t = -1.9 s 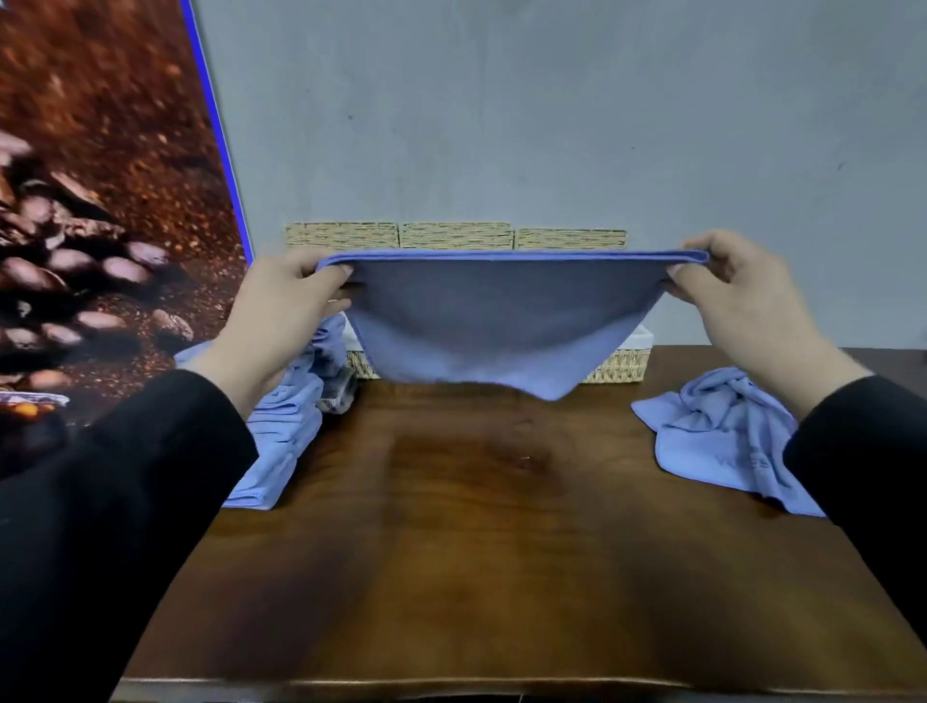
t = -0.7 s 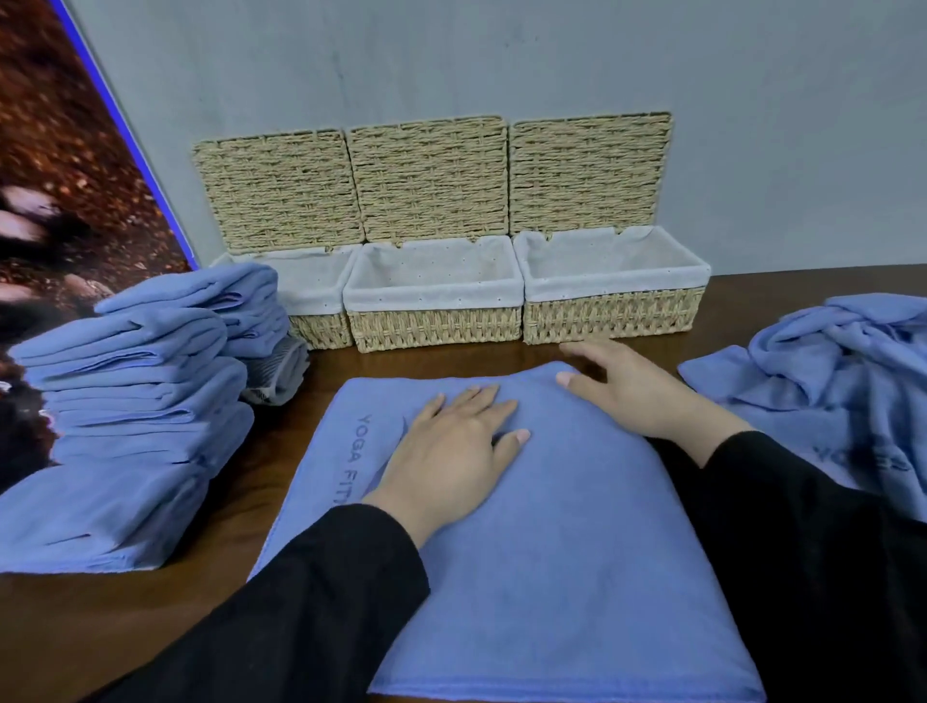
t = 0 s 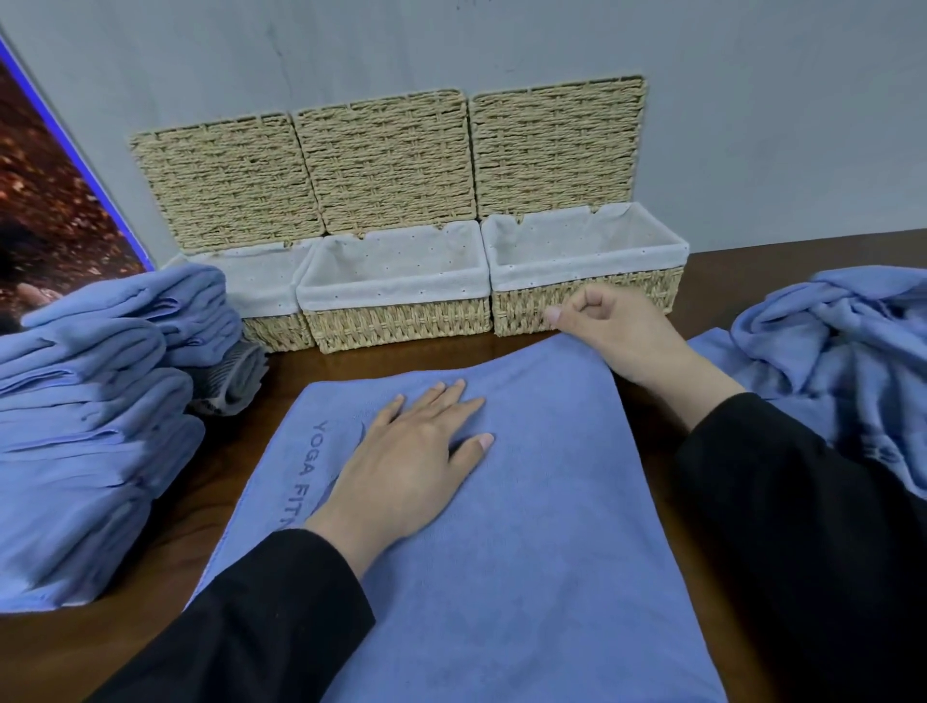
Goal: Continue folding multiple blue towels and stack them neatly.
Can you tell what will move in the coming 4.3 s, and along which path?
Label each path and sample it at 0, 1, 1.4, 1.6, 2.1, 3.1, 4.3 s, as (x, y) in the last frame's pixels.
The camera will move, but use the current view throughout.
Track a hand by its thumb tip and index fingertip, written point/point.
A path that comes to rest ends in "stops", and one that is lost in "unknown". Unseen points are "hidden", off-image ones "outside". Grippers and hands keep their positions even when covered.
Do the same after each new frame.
blue towel: (485, 529) (426, 551) (412, 537) (408, 520) (399, 545) (426, 505) (427, 523)
left hand: (487, 432)/(481, 387) (419, 599)/(419, 564) (418, 688)/(424, 639) (337, 646)/(368, 600) (185, 578)/(196, 605) (384, 520)/(405, 469) (364, 525)/(398, 470)
right hand: (546, 315)/(571, 336) (457, 578)/(473, 550) (468, 674)/(479, 662) (557, 626)/(529, 603) (633, 532)/(622, 550) (483, 463)/(483, 470) (454, 510)/(451, 494)

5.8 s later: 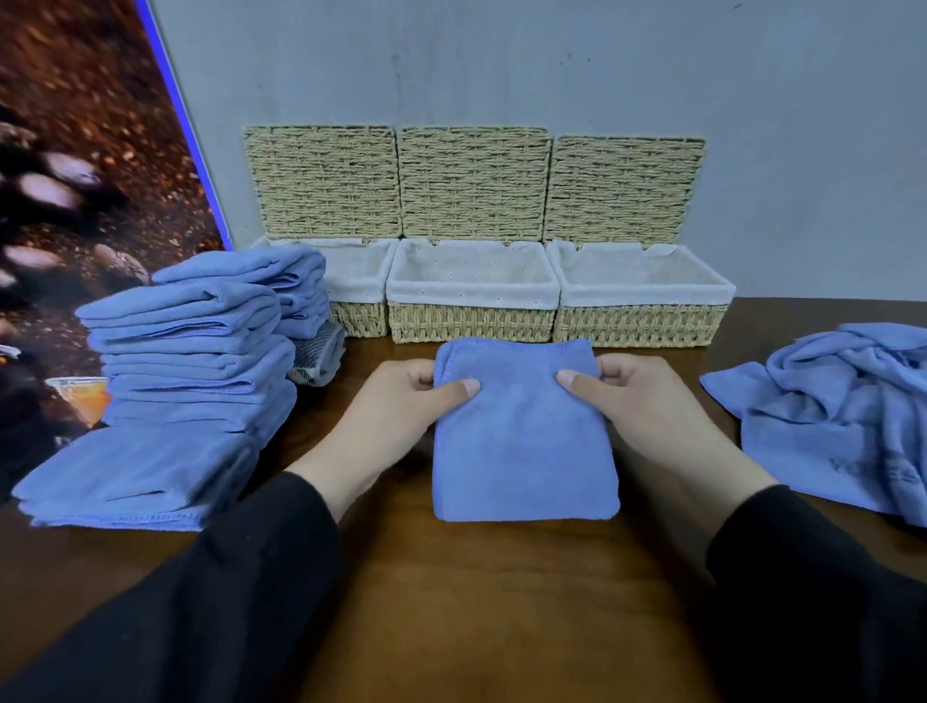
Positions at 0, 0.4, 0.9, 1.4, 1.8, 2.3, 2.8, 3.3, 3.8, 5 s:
blue towel: (523, 431) (523, 445) (521, 452) (524, 435) (526, 425) (519, 433) (523, 439) (524, 415) (495, 398) (175, 447)
left hand: (474, 385)/(473, 397) (477, 391)/(487, 377) (504, 456)/(501, 396) (508, 516)/(517, 430) (485, 429)/(473, 440) (472, 406)/(486, 369) (515, 470)/(512, 395) (483, 427)/(474, 397) (435, 396)/(393, 321) (85, 426)/(165, 406)
right hand: (561, 374)/(577, 403) (553, 381)/(541, 376) (544, 444)/(530, 392) (560, 472)/(541, 447) (565, 457)/(571, 433) (564, 424)/(554, 391) (545, 480)/(530, 397) (543, 449)/(546, 399) (541, 401)/(521, 395) (147, 454)/(157, 418)

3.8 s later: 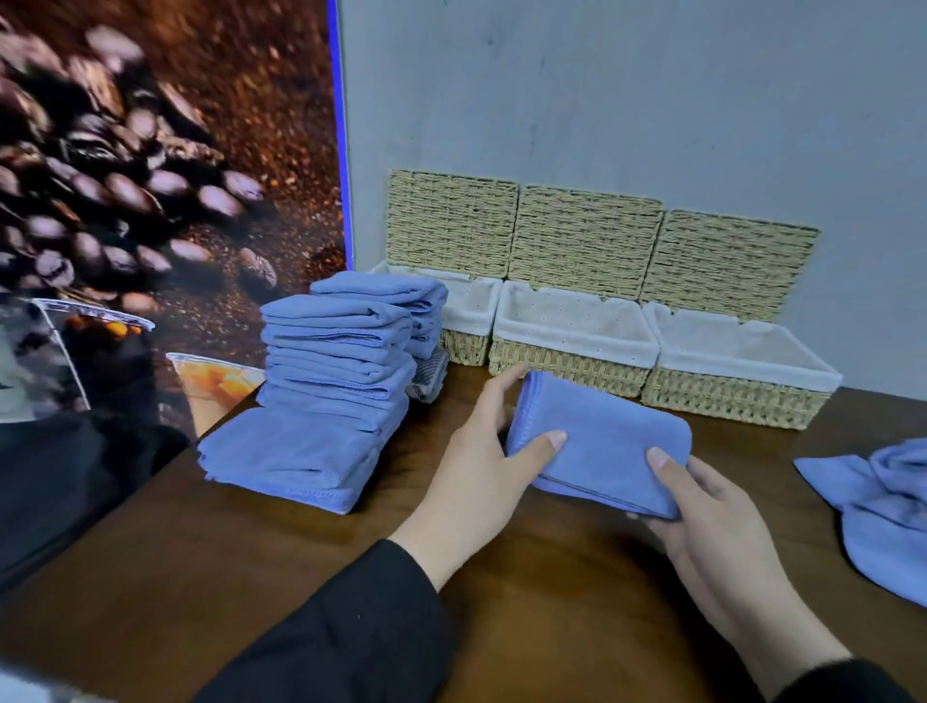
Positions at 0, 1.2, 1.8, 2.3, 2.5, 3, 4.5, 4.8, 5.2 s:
blue towel: (601, 444) (270, 434) (361, 411) stops
blue towel: (886, 507) (886, 507) (886, 507) (886, 507) outside outside (620, 486) (650, 490) (635, 469)
left hand: (561, 432)/(530, 360) (281, 406)/(318, 399) (621, 458)/(621, 409) (756, 534)/(746, 485) (762, 531)/(752, 482) (748, 438)/(755, 443) (638, 410)/(635, 457) (633, 456)/(646, 446) (538, 346)/(501, 383)
right hand: (652, 455)/(628, 446) (317, 438)/(314, 408) (633, 472)/(621, 446) outside outside (810, 464)/(781, 432) (638, 487)/(639, 433) (710, 440)/(698, 452) (710, 483)/(749, 512)

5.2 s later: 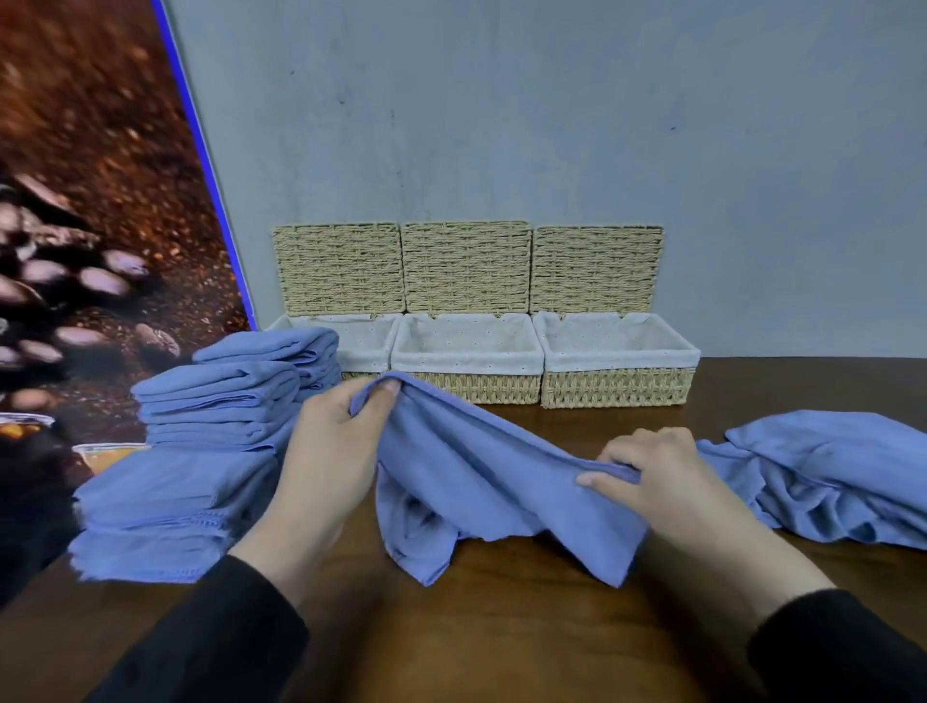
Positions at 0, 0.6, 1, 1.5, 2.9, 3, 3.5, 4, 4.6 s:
blue towel: (485, 478) (460, 372) (544, 482) (518, 457) (494, 452) (495, 456) (511, 450) (512, 427) (510, 413)
left hand: (391, 380)/(354, 422) (232, 184)/(291, 210) (295, 194)/(293, 250) (380, 265)/(398, 287) (465, 475)/(463, 464) (444, 486)/(455, 470) (479, 504)/(480, 498) (473, 476)/(449, 482) (401, 391)/(397, 417)
right hand: (573, 474)/(616, 492) (913, 201)/(838, 208) (863, 188)/(820, 258) (665, 312)/(652, 333) (521, 476)/(523, 480) (493, 520)/(501, 529) (492, 592)/(488, 540) (543, 462)/(531, 466) (603, 437)/(580, 408)

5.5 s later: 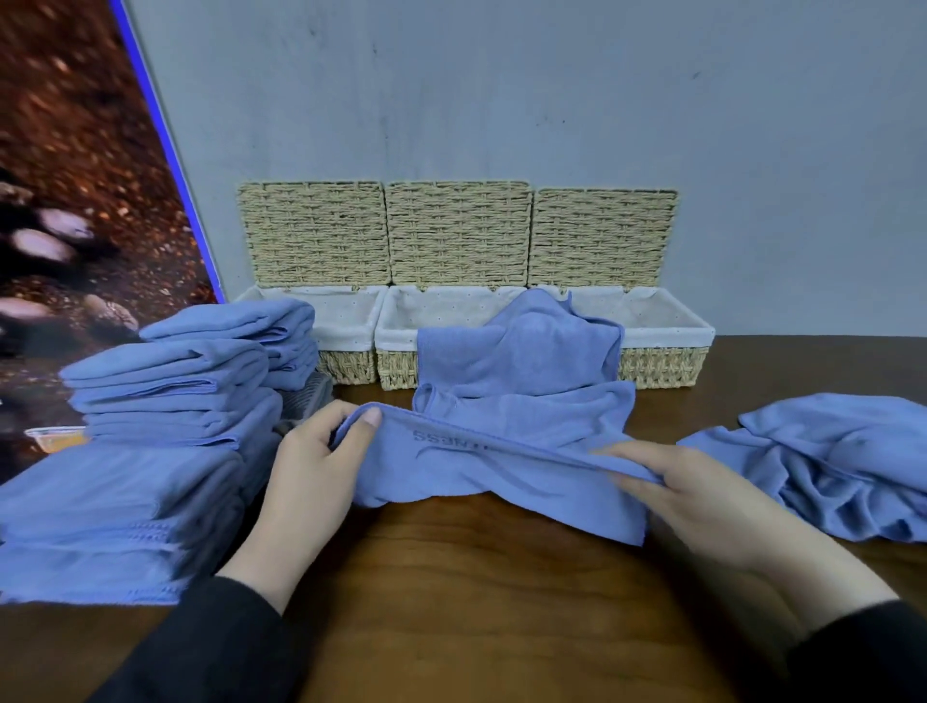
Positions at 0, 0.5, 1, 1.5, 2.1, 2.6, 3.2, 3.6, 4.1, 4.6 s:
blue towel: (514, 420) (528, 488) (548, 395) (530, 506) (531, 522) (544, 487) (514, 449) (528, 513) (540, 504) (544, 536)
left hand: (371, 410)/(349, 453) (391, 447)/(367, 487) (352, 343)/(379, 379) (412, 640)/(427, 564) (470, 429)/(467, 426) (450, 405)/(447, 383) (456, 386)/(439, 339) (491, 420)/(500, 429) (427, 400)/(437, 392) (363, 367)/(376, 378)
right hand: (615, 474)/(605, 489) (673, 494)/(705, 538) (761, 397)/(749, 437) (617, 626)/(593, 567) (588, 434)/(583, 426) (567, 304)/(590, 312) (564, 315)/(566, 331) (542, 465)/(534, 440) (635, 390)/(628, 411) (725, 353)/(715, 381)

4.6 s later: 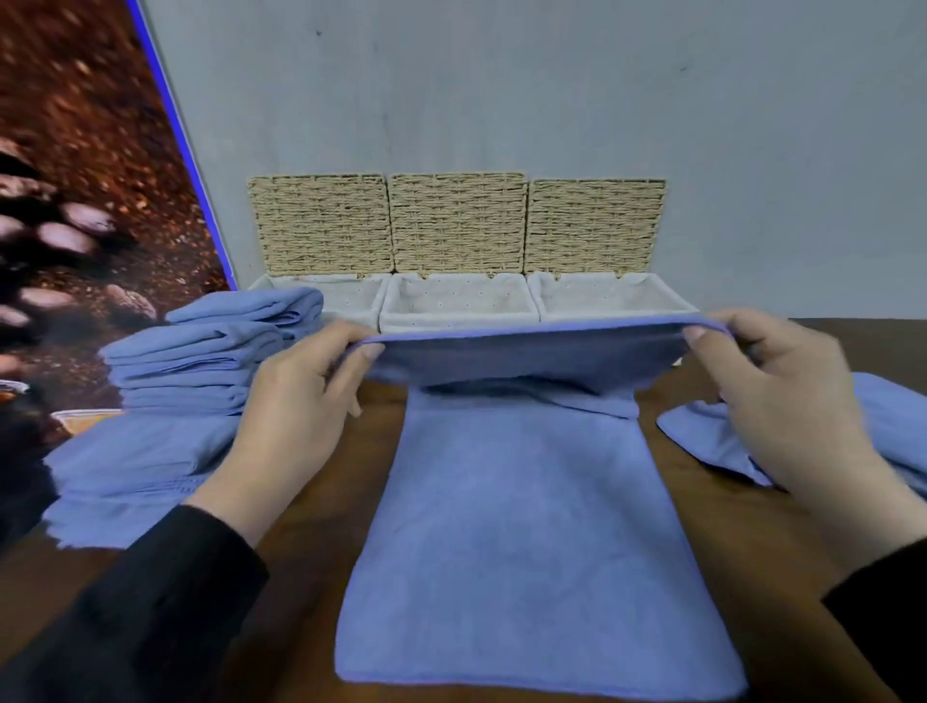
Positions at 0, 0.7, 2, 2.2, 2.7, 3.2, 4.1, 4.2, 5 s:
blue towel: (529, 486) (518, 517) (492, 518) (474, 510) (476, 517) (486, 517) (496, 432) (509, 438) (506, 519)
left hand: (371, 344)/(382, 353) (353, 562)/(385, 545) (460, 584)/(452, 617) (410, 546)/(401, 602) (369, 517)/(401, 586) (300, 465)/(332, 510) (227, 283)/(260, 330) (232, 272)/(265, 307) (336, 562)/(322, 595)
right hand: (688, 328)/(676, 351) (682, 571)/(669, 574) (518, 616)/(567, 652) (569, 593)/(579, 609) (602, 616)/(623, 607) (684, 534)/(662, 535) (807, 276)/(807, 255) (809, 264)/(791, 245) (693, 583)/(696, 591)

